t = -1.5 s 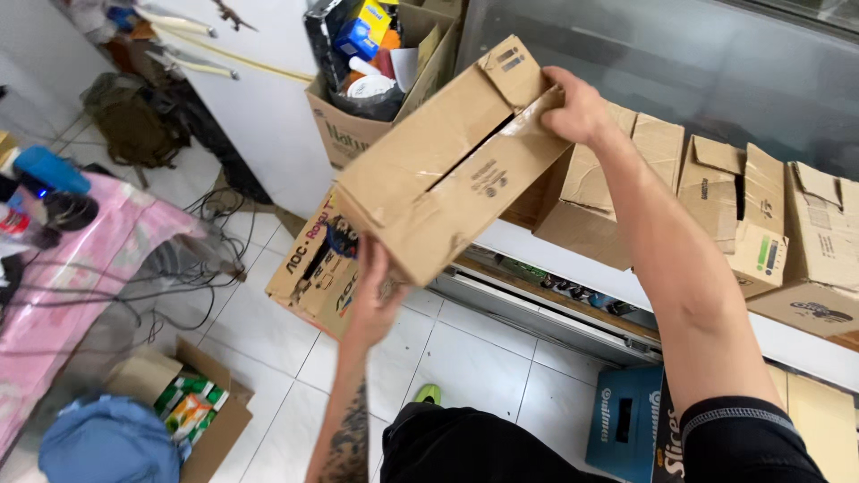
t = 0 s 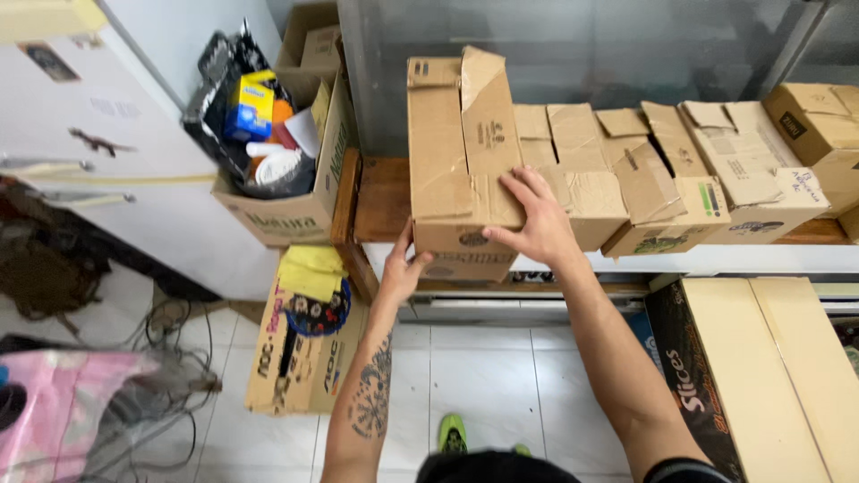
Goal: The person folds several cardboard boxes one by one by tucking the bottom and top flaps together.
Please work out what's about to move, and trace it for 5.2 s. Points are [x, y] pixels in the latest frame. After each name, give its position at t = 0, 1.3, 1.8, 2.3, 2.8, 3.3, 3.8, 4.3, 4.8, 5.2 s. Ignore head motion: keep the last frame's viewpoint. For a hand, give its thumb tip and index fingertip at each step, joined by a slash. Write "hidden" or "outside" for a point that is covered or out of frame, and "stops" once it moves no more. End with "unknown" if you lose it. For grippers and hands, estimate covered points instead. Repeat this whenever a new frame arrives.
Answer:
Galletitas Crackers cardboard box: hidden outside outside outside outside outside outside [853, 426] outside outside
left hand: [433, 252]/[407, 216] [559, 358]/[556, 355] outside outside outside outside [707, 380]/[727, 372] [738, 287]/[764, 277] [822, 259]/outside [815, 251]/[847, 227]
right hand: [484, 237]/[502, 178] outside outside outside outside outside outside outside outside outside

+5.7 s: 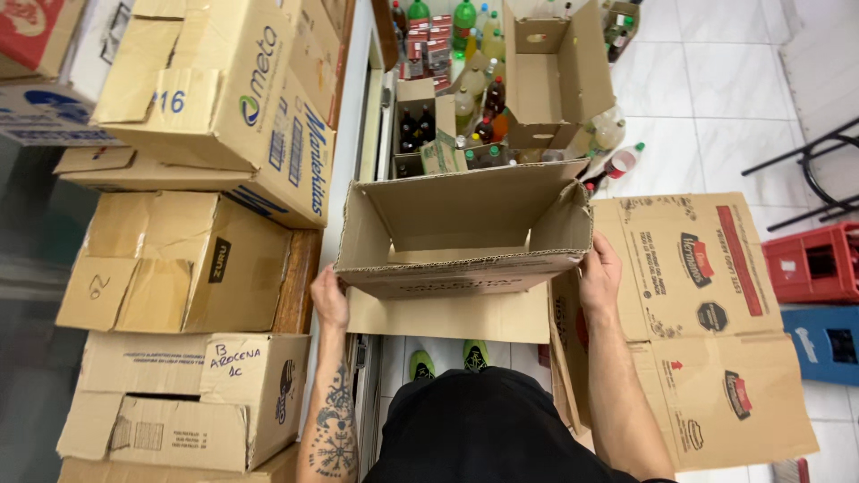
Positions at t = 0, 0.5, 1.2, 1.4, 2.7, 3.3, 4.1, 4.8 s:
Galletitas Crackers cardboard box: [463, 235] [463, 244] [466, 234] [465, 233] [479, 242] [479, 241] [469, 245] [463, 251]
left hand: [328, 268]/[346, 266] [386, 230]/[392, 207] [357, 188]/[382, 176] [357, 190]/[383, 177] [422, 197]/[406, 178] [416, 224]/[418, 221] [560, 233]/[552, 189] [527, 219]/[543, 189]
right hand: [586, 240]/[578, 225] [535, 259]/[565, 213] [542, 285]/[564, 276] [546, 277]/[569, 277] [552, 215]/[566, 207] [568, 218]/[599, 207] [572, 236]/[574, 224] [544, 231]/[580, 197]

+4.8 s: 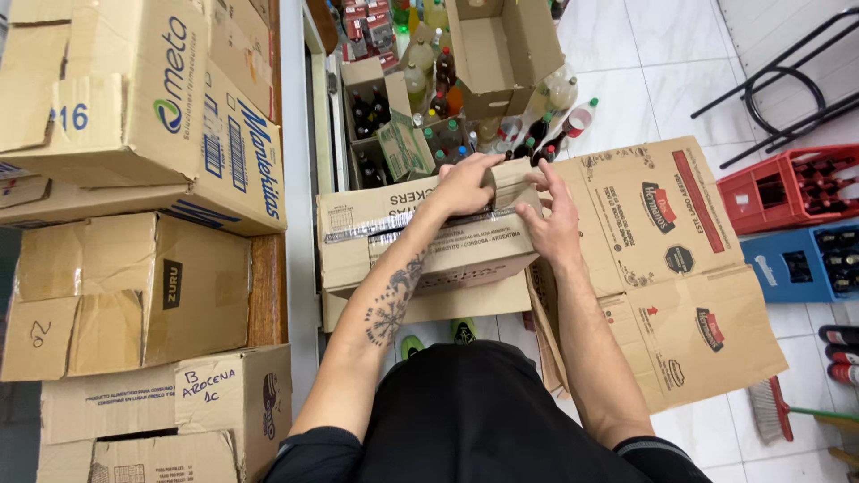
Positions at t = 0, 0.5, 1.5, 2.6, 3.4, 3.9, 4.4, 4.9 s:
Galletitas Crackers cardboard box: [432, 231] [436, 226] [450, 225] [438, 216] [431, 224] [431, 216] [424, 218] [425, 212]
left hand: [492, 189]/[504, 156] [369, 196]/[364, 172] [322, 222]/[333, 206] [322, 243]/[319, 223] [340, 193]/[343, 174] [341, 173]/[335, 186] [340, 173]/[339, 179] [333, 209]/[335, 163]
right hand: [510, 199]/[541, 159] [502, 207]/[509, 172] [585, 185]/[557, 184] [508, 256]/[544, 214] [511, 254]/[523, 250] [507, 221]/[522, 231] [495, 204]/[504, 174] [484, 202]/[511, 169]

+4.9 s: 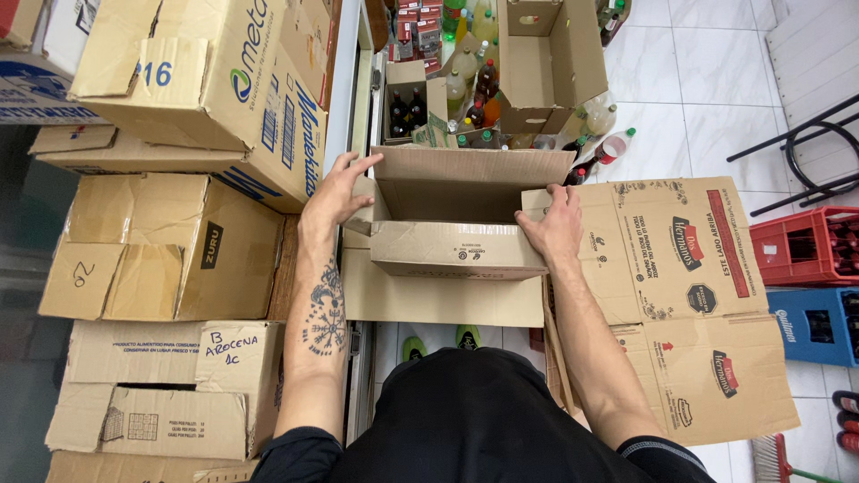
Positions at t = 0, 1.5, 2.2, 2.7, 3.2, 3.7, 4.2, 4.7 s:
Galletitas Crackers cardboard box: [459, 217] [465, 223] [465, 228] [467, 224] [463, 225] [465, 227] [470, 231] [471, 230]
left hand: [371, 202]/[381, 158] [399, 241]/[392, 187] [402, 174]/[377, 176] [450, 218]/[467, 205] [551, 222]/[535, 183] [533, 208]/[541, 184] [396, 215]/[372, 194] [404, 241]/[377, 225]
right hand: [518, 216]/[549, 188] [545, 206]/[561, 176] [551, 213]/[558, 222] [560, 215]/[562, 223] [556, 217]/[568, 205] [538, 211]/[557, 204] [541, 215]/[578, 205] [582, 232]/[563, 230]

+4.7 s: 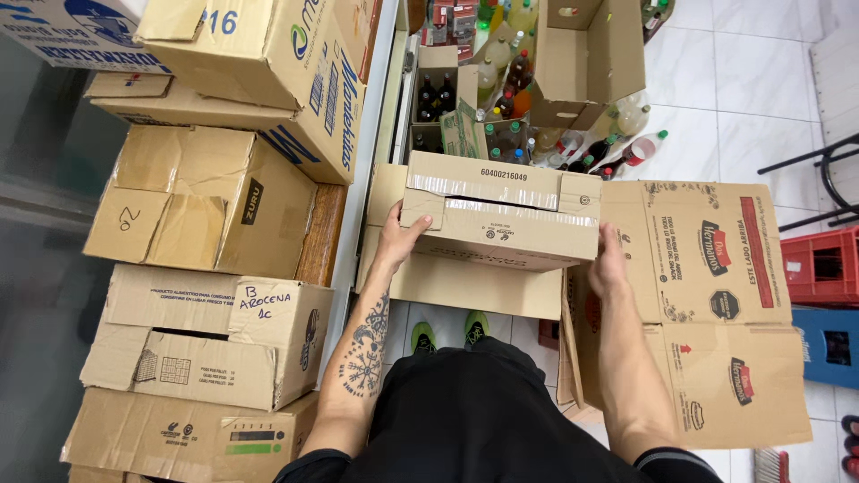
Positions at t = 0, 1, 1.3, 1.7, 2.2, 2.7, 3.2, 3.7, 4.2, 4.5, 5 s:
Galletitas Crackers cardboard box: [499, 212] [501, 359] [460, 460] outside outside outside outside outside outside outside outside
left hand: [432, 217]/[404, 201] outside/[409, 442] outside outside outside outside outside outside outside outside outside
right hand: [613, 222]/[592, 219] [613, 264]/[567, 257] [534, 321]/[498, 330] [456, 449]/[439, 448] outside outside outside outside outside outside outside

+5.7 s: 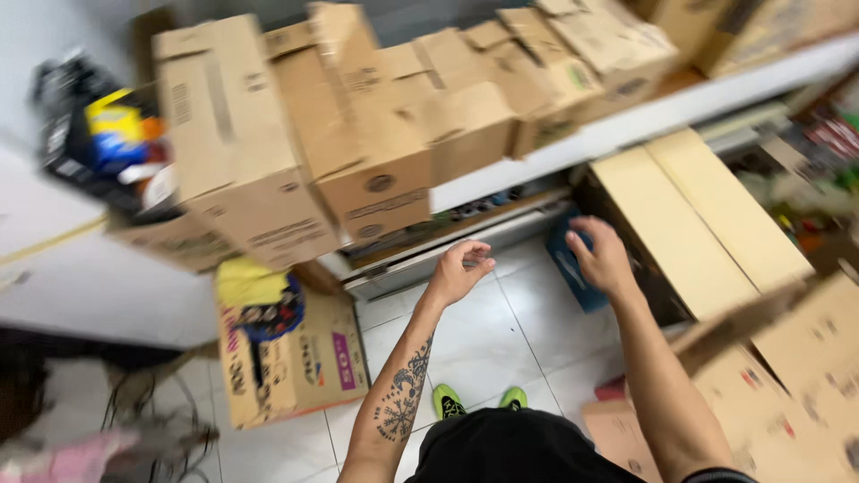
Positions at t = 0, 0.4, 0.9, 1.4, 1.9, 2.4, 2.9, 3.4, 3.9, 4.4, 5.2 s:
Dos Hermanos cardboard box with red labels: [778, 396] [778, 396] outside [853, 444] outside outside outside [839, 169] [848, 144] [858, 107] outside
left hand: [494, 263]/[488, 248] [640, 326]/[643, 310] [711, 394]/[717, 385] [672, 321]/[679, 317] [715, 244]/[723, 242] [813, 179]/[817, 178] [779, 37]/[770, 43] [693, 54]/[696, 52] [709, 57]/[704, 64] [763, 43]/[766, 44] [806, 11]/outside
right hand: [569, 235]/[571, 222] [647, 418]/[649, 417] outside outside [778, 468]/outside outside outside outside [856, 285]/outside outside outside

